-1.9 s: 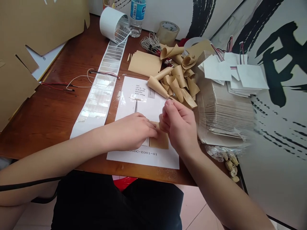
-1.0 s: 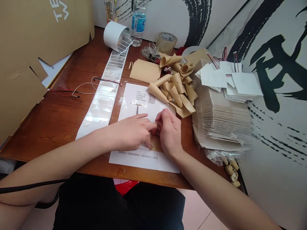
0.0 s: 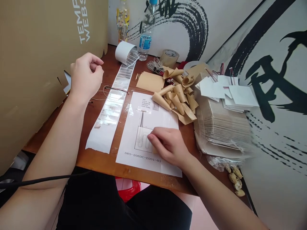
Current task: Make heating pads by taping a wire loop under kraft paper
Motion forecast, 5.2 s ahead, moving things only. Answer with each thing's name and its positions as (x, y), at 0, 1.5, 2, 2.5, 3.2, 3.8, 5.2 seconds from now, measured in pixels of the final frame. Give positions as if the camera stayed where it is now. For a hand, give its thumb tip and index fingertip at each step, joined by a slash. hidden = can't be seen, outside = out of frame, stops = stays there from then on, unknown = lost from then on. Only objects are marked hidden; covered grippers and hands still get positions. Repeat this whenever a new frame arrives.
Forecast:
red and black lead wires with white wire loop: (114, 89) (94, 68) (146, 122) (148, 120) (151, 122) (153, 124) (155, 124)
left hand: (95, 70)/(102, 67) (78, 44)/(76, 36) (154, 111)/(153, 106) (156, 105)/(151, 102) (158, 105)/(151, 106) (162, 110)/(154, 110) (158, 114)/(158, 118)
right hand: (149, 133)/(160, 145) (152, 121)/(152, 138) (160, 115)/(150, 124) (150, 126)/(154, 134) (161, 117)/(160, 121) (157, 121)/(153, 127) (166, 118)/(162, 124)

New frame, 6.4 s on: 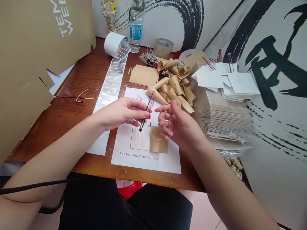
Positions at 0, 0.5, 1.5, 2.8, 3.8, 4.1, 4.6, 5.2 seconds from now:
red and black lead wires with white wire loop: (148, 112) (147, 111) (149, 118) (148, 117) (147, 117) (147, 111) (149, 113) (147, 109)
left hand: (152, 116)/(151, 115) (155, 115)/(146, 112) (158, 119)/(150, 116) (147, 94)/(142, 102) (151, 107)/(151, 103) (147, 101)/(147, 100) (146, 101)/(148, 98) (143, 90)/(144, 88)
right hand: (170, 99)/(158, 111) (154, 119)/(157, 123) (148, 123)/(152, 125) (153, 122)/(150, 123) (144, 133)/(152, 130) (155, 113)/(152, 125) (156, 111)/(148, 122) (143, 133)/(144, 132)

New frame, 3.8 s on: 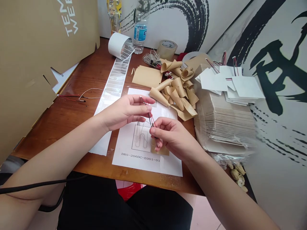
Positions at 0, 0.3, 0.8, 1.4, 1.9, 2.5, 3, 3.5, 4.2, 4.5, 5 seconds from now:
red and black lead wires with white wire loop: (151, 118) (151, 112) (152, 114) (151, 110) (152, 110) (152, 110) (147, 107) (146, 114) (150, 115) (148, 116) (149, 115)
left hand: (154, 108)/(154, 104) (150, 102)/(151, 101) (149, 101)/(151, 99) (147, 91)/(149, 89) (150, 92)/(149, 92) (148, 93)/(145, 92) (140, 85)/(137, 88) (144, 94)/(146, 98) (148, 101)/(151, 103) (151, 103)/(149, 106) (154, 103)/(151, 109)
right hand: (147, 134)/(155, 132) (159, 114)/(154, 126) (160, 112)/(151, 123) (146, 134)/(146, 133) (139, 148)/(137, 145) (150, 144)/(145, 147) (149, 127)/(151, 128) (148, 127)/(149, 131) (149, 127)/(152, 133) (150, 126)/(149, 129) (150, 124)/(152, 131)

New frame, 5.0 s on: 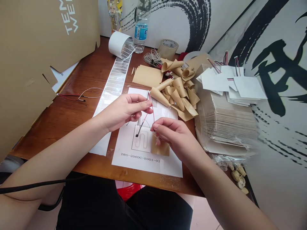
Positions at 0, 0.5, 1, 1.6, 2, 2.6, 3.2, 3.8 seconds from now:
red and black lead wires with white wire loop: (150, 115) (148, 118) (147, 120) (149, 120) (148, 116) (149, 120) (150, 119) (155, 123)
right hand: (151, 125)/(152, 132) (148, 131)/(155, 137) (148, 134)/(148, 134) (146, 137)/(149, 135) (147, 135)/(155, 131) (147, 136)/(155, 135) (170, 112)/(153, 113) (156, 122)/(155, 130)

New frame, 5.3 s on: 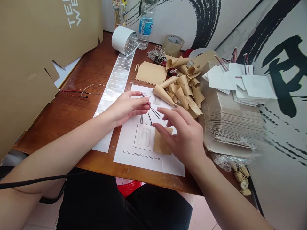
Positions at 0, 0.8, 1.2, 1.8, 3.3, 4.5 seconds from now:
red and black lead wires with white wire loop: (151, 111) (154, 112) (156, 113) (148, 113) (143, 117) (143, 116)
left hand: (149, 97)/(143, 94) (150, 104)/(151, 103) (151, 104)/(153, 100) (143, 106)/(145, 106) stops
right hand: (157, 122)/(154, 112) (166, 123)/(157, 120) (169, 122)/(159, 119) (156, 117)/(150, 116) (143, 128)/(141, 133) (139, 128)/(137, 131)

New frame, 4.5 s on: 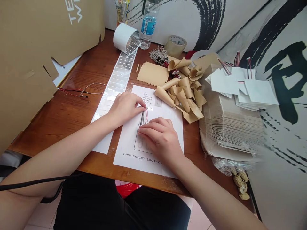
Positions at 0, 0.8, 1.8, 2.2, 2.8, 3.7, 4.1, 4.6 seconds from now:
left hand: (144, 108)/(144, 108) (139, 106)/(144, 107) (141, 105)/(146, 107) (138, 105)/(146, 106) (143, 109)/(143, 112) (145, 111)/(146, 108) (144, 109)/(146, 108) (139, 106)/(145, 109)
right hand: (140, 131)/(138, 133) (145, 126)/(143, 129) (147, 123)/(148, 126) (148, 123)/(148, 127) (146, 127)/(146, 131) (142, 132)/(141, 137) stops

